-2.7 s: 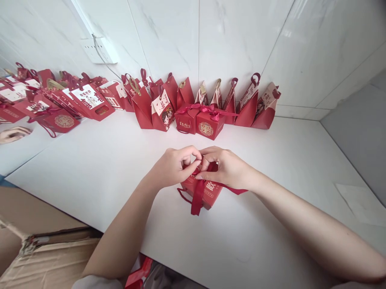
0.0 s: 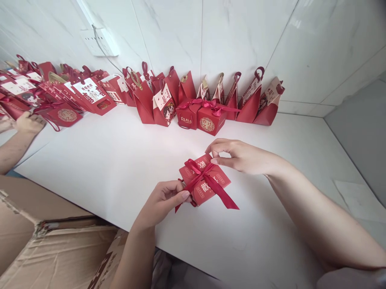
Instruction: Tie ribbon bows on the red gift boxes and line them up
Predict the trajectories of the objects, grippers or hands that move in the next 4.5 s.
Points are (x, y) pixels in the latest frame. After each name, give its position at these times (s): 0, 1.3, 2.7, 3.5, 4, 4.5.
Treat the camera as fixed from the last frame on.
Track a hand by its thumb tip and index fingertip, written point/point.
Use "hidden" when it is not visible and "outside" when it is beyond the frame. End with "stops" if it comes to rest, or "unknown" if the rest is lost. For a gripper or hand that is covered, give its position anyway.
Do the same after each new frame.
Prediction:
left hand: (189, 192)/(180, 205) (193, 165)/(181, 177) (192, 165)/(186, 172) (198, 168)/(187, 178) (196, 169)/(187, 179) (196, 168)/(184, 175)
right hand: (213, 161)/(220, 165) (209, 167)/(226, 167) (225, 186)/(239, 201) (226, 180)/(235, 193) (218, 180)/(227, 191) (222, 181)/(233, 190)

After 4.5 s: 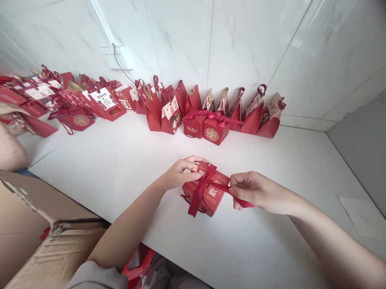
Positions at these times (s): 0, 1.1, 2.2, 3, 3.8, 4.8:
red gift box with ribbon bow: (206, 189) (199, 170) (203, 170) (204, 170) (203, 169) (204, 172)
left hand: (202, 175)/(191, 182) (193, 147)/(198, 154) (200, 159)/(190, 162) (204, 170)/(198, 157) (191, 156)/(185, 156) (206, 168)/(199, 163)
right hand: (228, 189)/(238, 199) (218, 174)/(221, 182) (220, 177)/(220, 188) (219, 151)/(214, 151) (218, 153)/(222, 162) (219, 196)/(223, 211)

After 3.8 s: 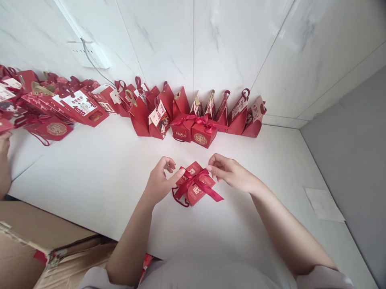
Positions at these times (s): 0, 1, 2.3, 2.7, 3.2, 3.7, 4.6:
red gift box with ribbon bow: (195, 182) (196, 184) (196, 187) (196, 186) (197, 187) (203, 184) (204, 184)
left hand: (183, 170)/(177, 168) (198, 180)/(191, 174) (178, 185)/(175, 194) (182, 192)/(176, 203) (180, 194)/(173, 204) (178, 184)/(176, 189) (205, 181)/(203, 181)
right hand: (208, 168)/(212, 174) (211, 208)/(215, 220) (208, 178)/(205, 176) (207, 182)/(207, 181) (205, 180)/(202, 182) (208, 179)/(211, 182) (210, 175)/(213, 180)

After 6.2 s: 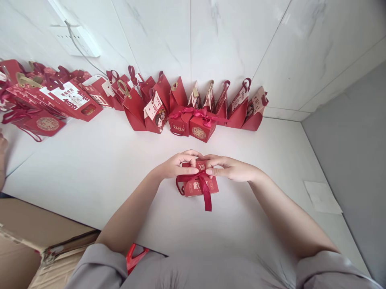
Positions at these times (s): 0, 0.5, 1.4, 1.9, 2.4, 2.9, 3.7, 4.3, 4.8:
red gift box with ribbon bow: (200, 178) (200, 179) (199, 179) (197, 180) (196, 179) (198, 179) (200, 186) (197, 186) (195, 180)
left hand: (199, 170)/(190, 173) (200, 167)/(190, 176) (194, 167)/(188, 177) (192, 170)/(184, 179) (188, 172)/(185, 176) (199, 166)/(194, 161) (198, 181)/(193, 167) (189, 182)/(184, 184) (191, 165)/(180, 174)
right hand: (207, 172)/(210, 179) (208, 173)/(207, 180) (209, 174)/(200, 178) (211, 175)/(202, 181) (212, 177)/(208, 185) (209, 166)/(201, 173) (206, 159)/(203, 165) (185, 220)/(184, 215) (203, 209)/(195, 210)

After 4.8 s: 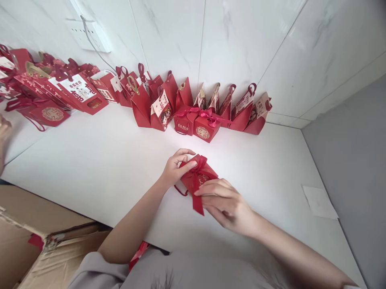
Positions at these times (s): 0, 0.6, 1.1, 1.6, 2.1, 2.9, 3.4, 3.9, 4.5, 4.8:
left hand: (195, 162)/(184, 170) (200, 172)/(186, 170) (198, 184)/(185, 177) (203, 179)/(194, 178) (198, 179)/(189, 180) (200, 173)/(193, 179) (200, 177)/(190, 180) (190, 161)/(195, 174) (202, 179)/(198, 177) (203, 182)/(201, 179)
right hand: (206, 203)/(199, 204) (222, 195)/(214, 195) (205, 171)/(204, 172) (207, 169)/(210, 177) (207, 168)/(213, 178) (220, 163)/(219, 171) (220, 196)/(227, 207) (233, 198)/(235, 200) (208, 173)/(211, 181) (208, 175)/(216, 180)

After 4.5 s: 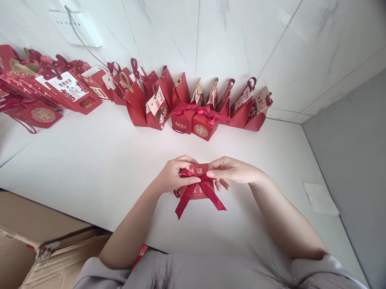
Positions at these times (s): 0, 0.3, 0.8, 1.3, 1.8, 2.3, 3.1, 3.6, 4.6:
left hand: (201, 180)/(197, 178) (202, 183)/(200, 180) (204, 178)/(192, 182) (202, 178)/(190, 184) (193, 169)/(186, 176) (195, 173)/(191, 178) (194, 163)/(191, 175) (193, 162)/(189, 176) (195, 162)/(186, 176)
right hand: (207, 175)/(210, 182) (207, 177)/(215, 180) (206, 174)/(216, 178) (206, 172)/(215, 177) (219, 180)/(226, 193) (214, 195)/(220, 205) (219, 208)/(219, 217) (219, 192)/(223, 207) (219, 194)/(218, 199)

